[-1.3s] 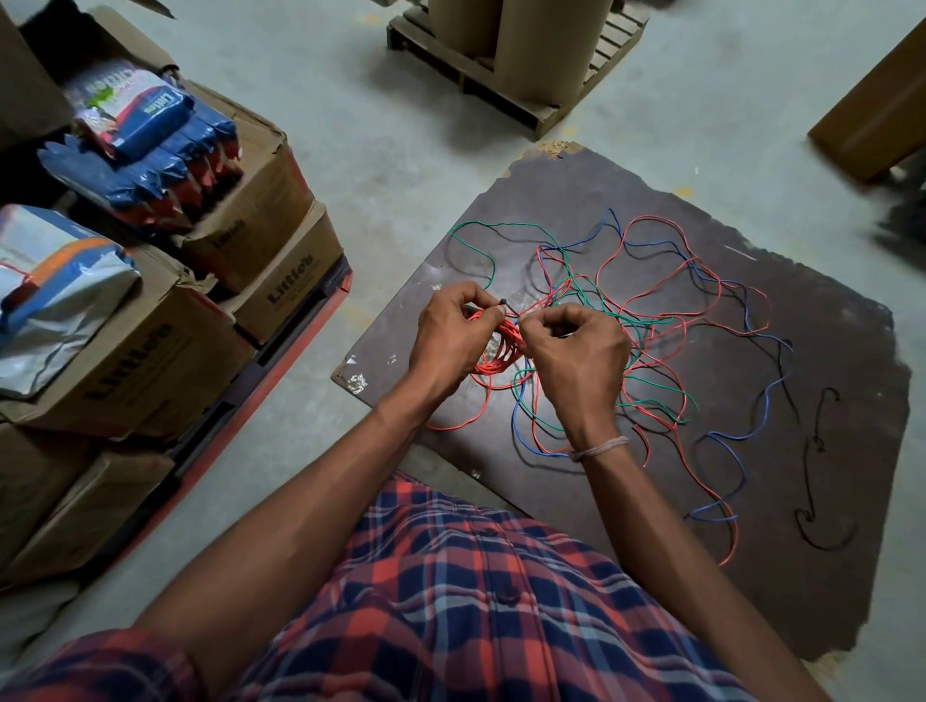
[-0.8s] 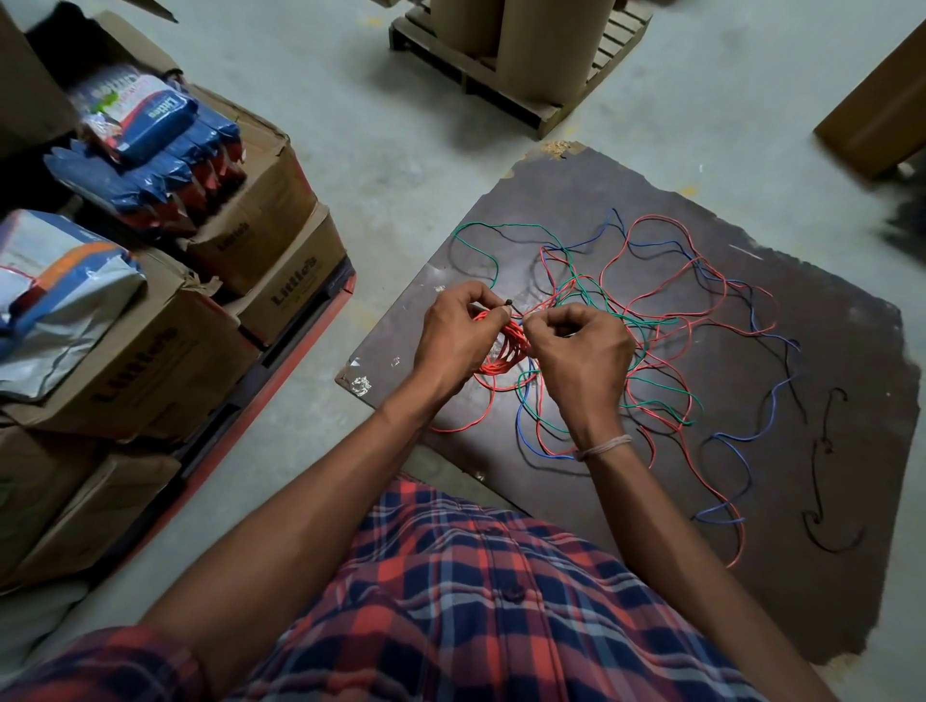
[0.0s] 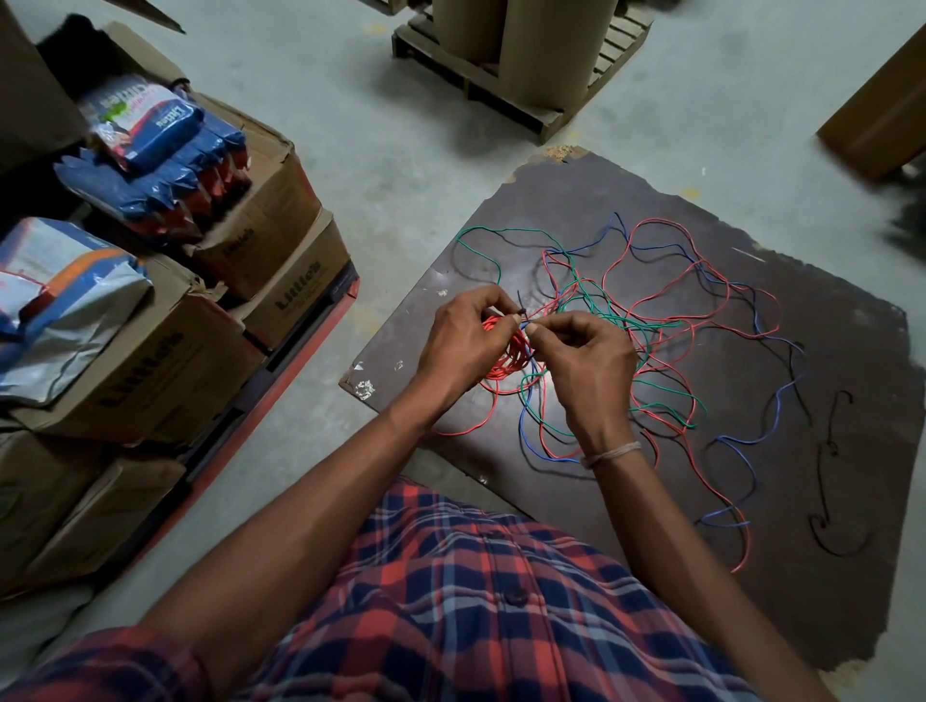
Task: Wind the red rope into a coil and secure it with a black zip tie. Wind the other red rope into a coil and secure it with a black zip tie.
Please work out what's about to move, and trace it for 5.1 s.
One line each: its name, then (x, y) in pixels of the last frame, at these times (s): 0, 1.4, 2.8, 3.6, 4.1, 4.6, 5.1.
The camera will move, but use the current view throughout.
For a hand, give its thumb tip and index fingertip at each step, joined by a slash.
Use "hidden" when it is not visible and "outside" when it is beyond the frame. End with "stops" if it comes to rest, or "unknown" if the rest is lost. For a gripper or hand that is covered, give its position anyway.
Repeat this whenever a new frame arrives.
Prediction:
red rope: (505, 352) (489, 361) (398, 351) (405, 355) stops
black zip tie: (521, 311) (515, 302) (390, 324) (391, 315) stops
red rope: (644, 398) (644, 398) (644, 398) (458, 381) (522, 371) (570, 332) (525, 359)
left hand: (512, 315)/(514, 316) (496, 327)/(492, 331) (384, 337)/(385, 337) (447, 413)/(449, 406) (480, 403)/(483, 407) (533, 325)/(557, 316) (507, 281)/(520, 285)
right hand: (531, 326)/(533, 328) (535, 231)/(533, 233) (432, 337)/(431, 330) (474, 389)/(475, 379) (554, 334)/(540, 313) (573, 320)/(570, 343) (520, 393)/(510, 395)

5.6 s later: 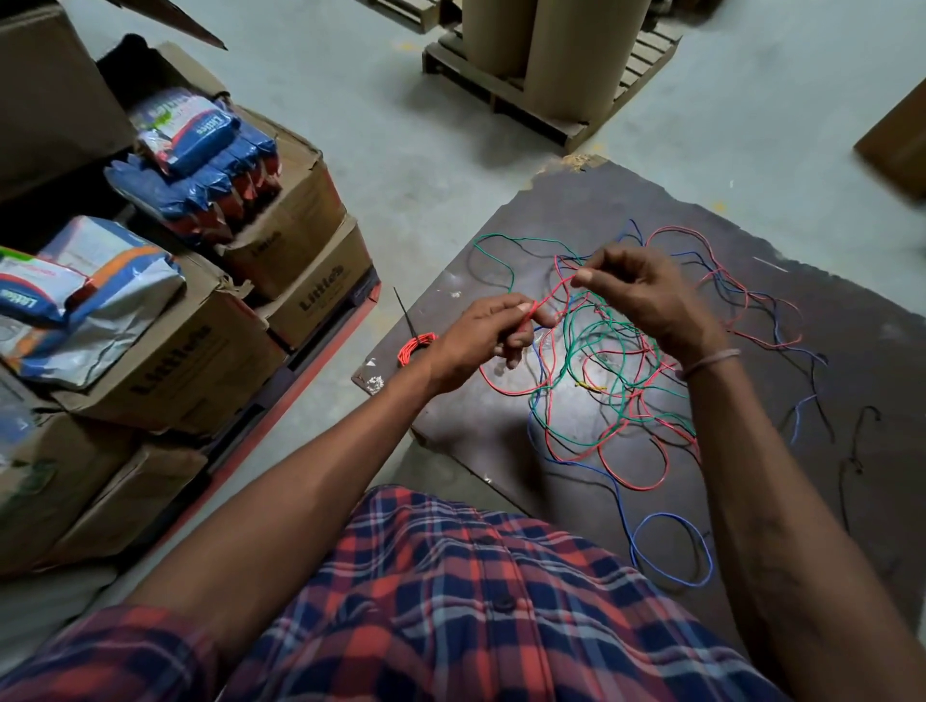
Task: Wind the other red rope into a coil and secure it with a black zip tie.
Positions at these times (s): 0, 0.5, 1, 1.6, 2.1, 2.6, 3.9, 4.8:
red rope: (535, 308) (513, 292) (513, 294) (530, 307) (505, 286) (559, 298) (542, 286) (545, 263)
left hand: (528, 308)/(549, 326) (517, 276)/(532, 276) (512, 296)/(512, 307) (529, 315)/(561, 312) (506, 283)/(524, 286) (552, 307)/(565, 319) (538, 289)/(536, 310) (547, 237)/(577, 239)
right hand: (579, 275)/(579, 288) (516, 350)/(515, 364) (569, 347)/(584, 350) (572, 285)/(578, 295) (522, 373)/(521, 377) (636, 241)/(633, 247) (613, 281)/(612, 286) (562, 379)/(540, 347)

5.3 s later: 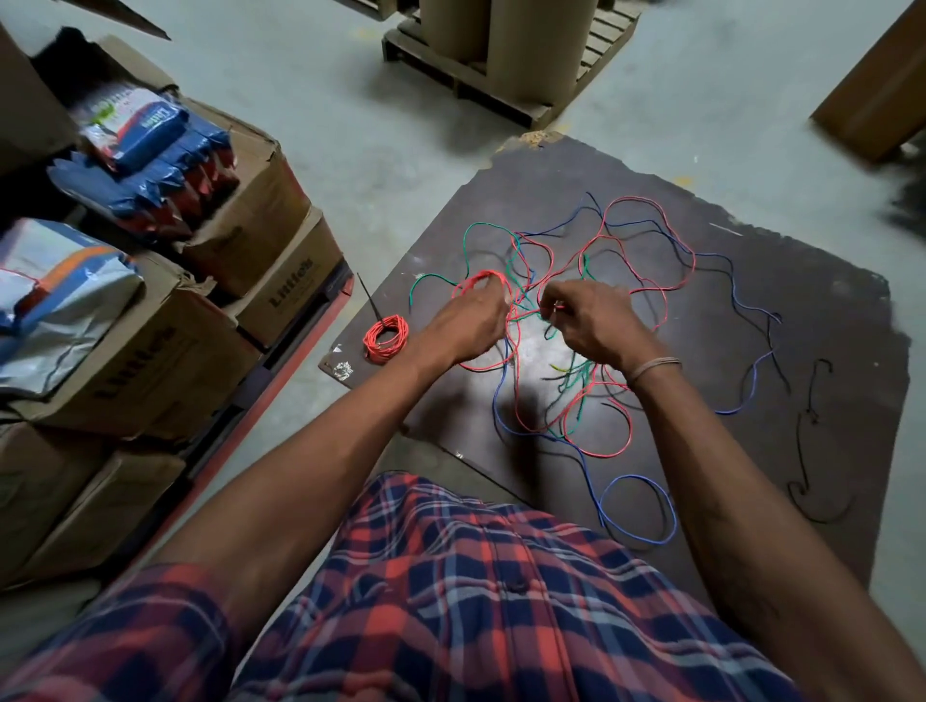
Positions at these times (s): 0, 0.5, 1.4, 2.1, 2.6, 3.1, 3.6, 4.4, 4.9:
red rope: (495, 284) (505, 309) (454, 301) (452, 302) (426, 291) (435, 301) (432, 277) (485, 311) (479, 273)
left hand: (500, 303)/(493, 307) (518, 314)/(513, 339) (457, 290)/(473, 315) (441, 284)/(453, 309) (433, 288)/(445, 308) (442, 304)/(447, 326) (422, 261)/(461, 265) (484, 303)/(493, 331) (477, 265)/(505, 272)
right hand: (554, 315)/(546, 312) (577, 337)/(574, 317) (513, 295)/(508, 300) (572, 270)/(568, 283) (516, 314)/(493, 330) (575, 243)/(562, 259) (495, 320)/(498, 344) (583, 222)/(590, 241) (487, 329)/(491, 357)

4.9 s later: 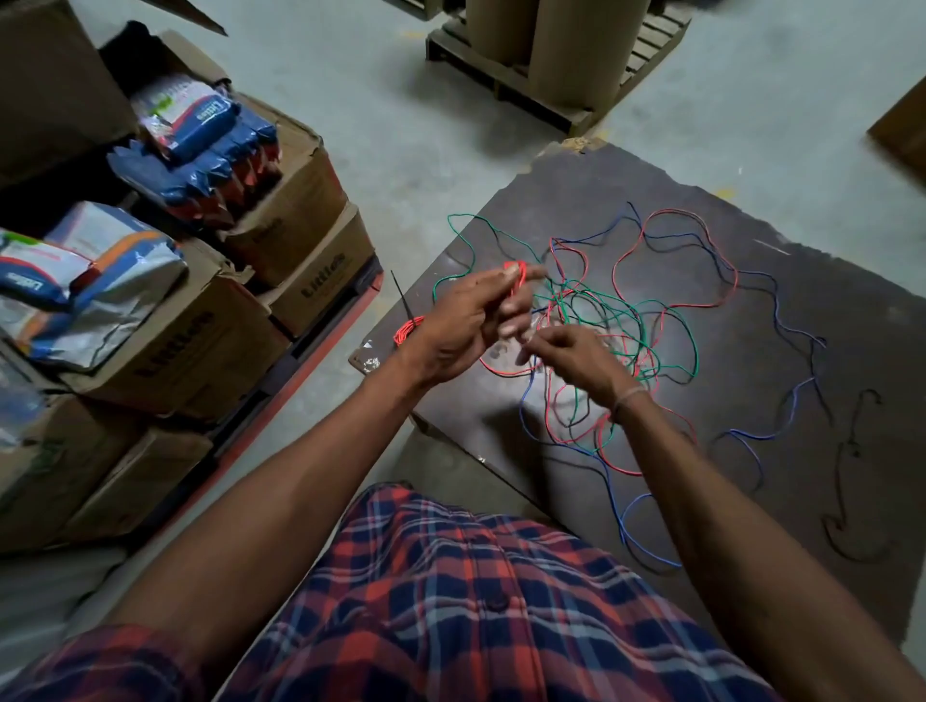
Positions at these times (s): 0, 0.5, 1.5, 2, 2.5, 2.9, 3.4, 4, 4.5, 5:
red rope: (518, 279) (487, 280) (509, 299) (459, 275) (525, 322) (480, 274) (524, 314) (471, 259) (458, 290) (453, 321)
left hand: (518, 272)/(546, 281) (505, 302)/(498, 311) (503, 284)/(538, 303) (475, 298)/(475, 303) (525, 308)/(548, 348) (485, 251)/(515, 270) (524, 303)/(510, 347) (463, 236)/(502, 245) (506, 317)/(470, 314) (480, 340)/(456, 349)
right hand: (521, 337)/(523, 364) (571, 310)/(580, 325) (560, 310)/(565, 314) (509, 334)/(524, 347) (572, 267)/(568, 278) (486, 350)/(487, 377) (558, 300)/(569, 307) (515, 353)/(517, 355) (538, 347)/(516, 323) (567, 313)/(558, 312)

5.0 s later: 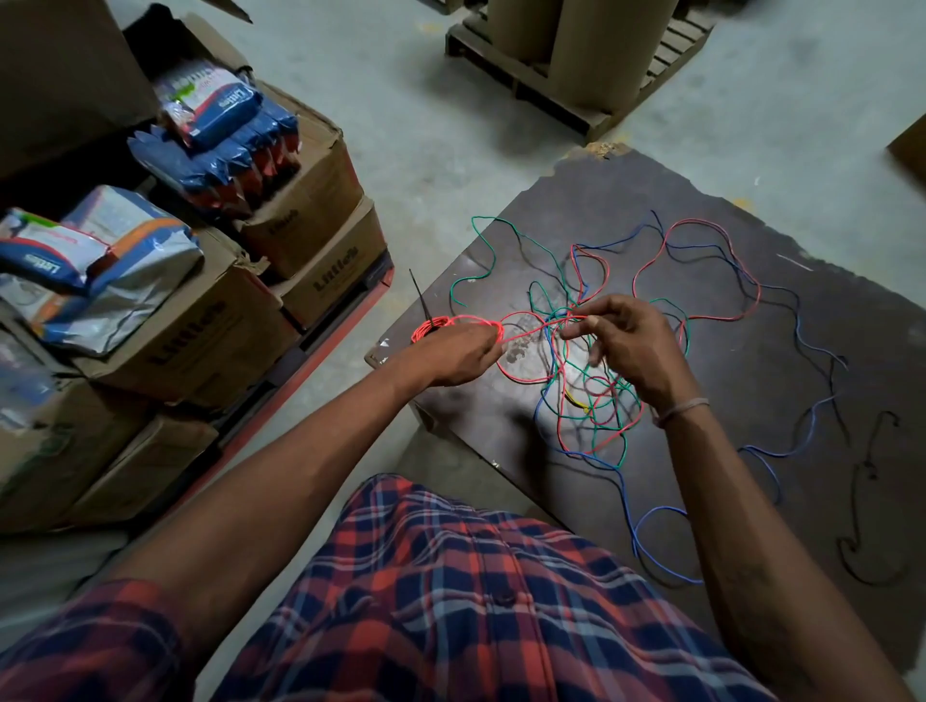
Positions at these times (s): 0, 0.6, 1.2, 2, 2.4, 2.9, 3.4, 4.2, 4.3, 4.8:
red rope: (477, 326) (492, 305) (495, 366) (463, 313) (488, 346) (500, 348) (503, 296) (482, 287) stops
left hand: (503, 345)/(479, 353) (495, 278)/(523, 291) (503, 330)/(508, 406) (449, 282)/(503, 338) (472, 298)/(523, 356) (474, 279)/(544, 372) (437, 234)/(545, 294) (439, 236)/(524, 265) (456, 247)/(507, 269) (485, 286)/(504, 297)
right hand: (594, 323)/(585, 321) (498, 367)/(502, 398) (566, 305)/(572, 310) (494, 386)/(487, 366) (584, 284)/(561, 269) (570, 261)/(555, 258) (554, 299)/(550, 300) (508, 283)/(514, 283) (516, 287)/(522, 292) (519, 280)/(511, 271)

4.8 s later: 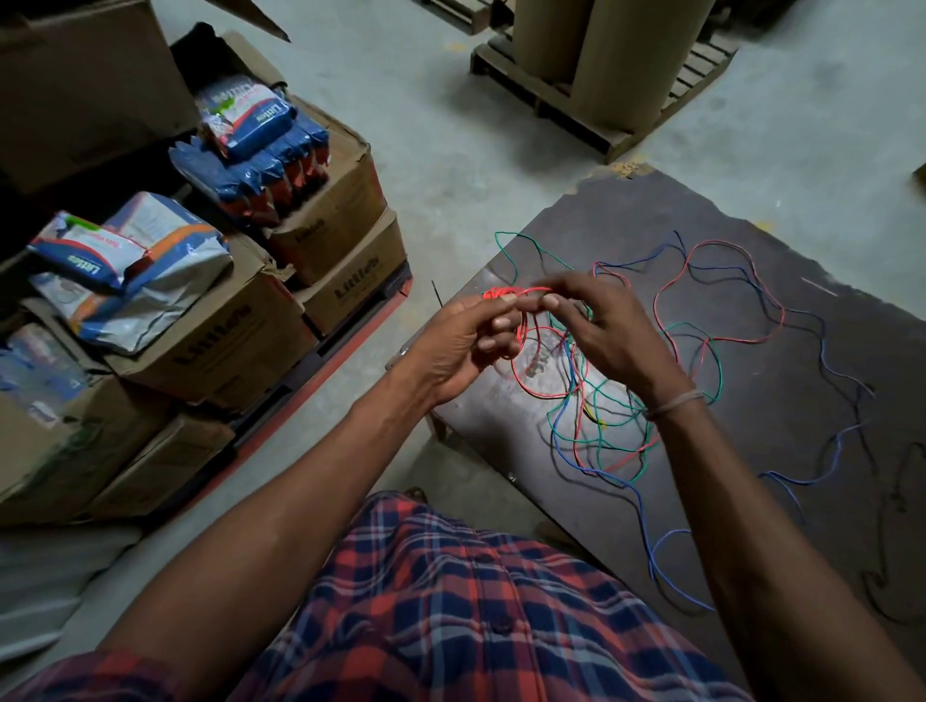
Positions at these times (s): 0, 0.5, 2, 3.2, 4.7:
red rope: (506, 302) (514, 331) (644, 395) (785, 476) (601, 416)
black zip tie: (881, 538) hidden hidden outside (639, 429)
left hand: (513, 302)/(530, 313) (526, 335)/(536, 357) (646, 351)/(655, 391) (797, 438)/(785, 448) (613, 379)/(598, 385)
right hand: (548, 298)/(539, 289) (594, 188)/(583, 216) (670, 399)/(672, 388) (901, 534)/(901, 531) (642, 410)/(634, 407)

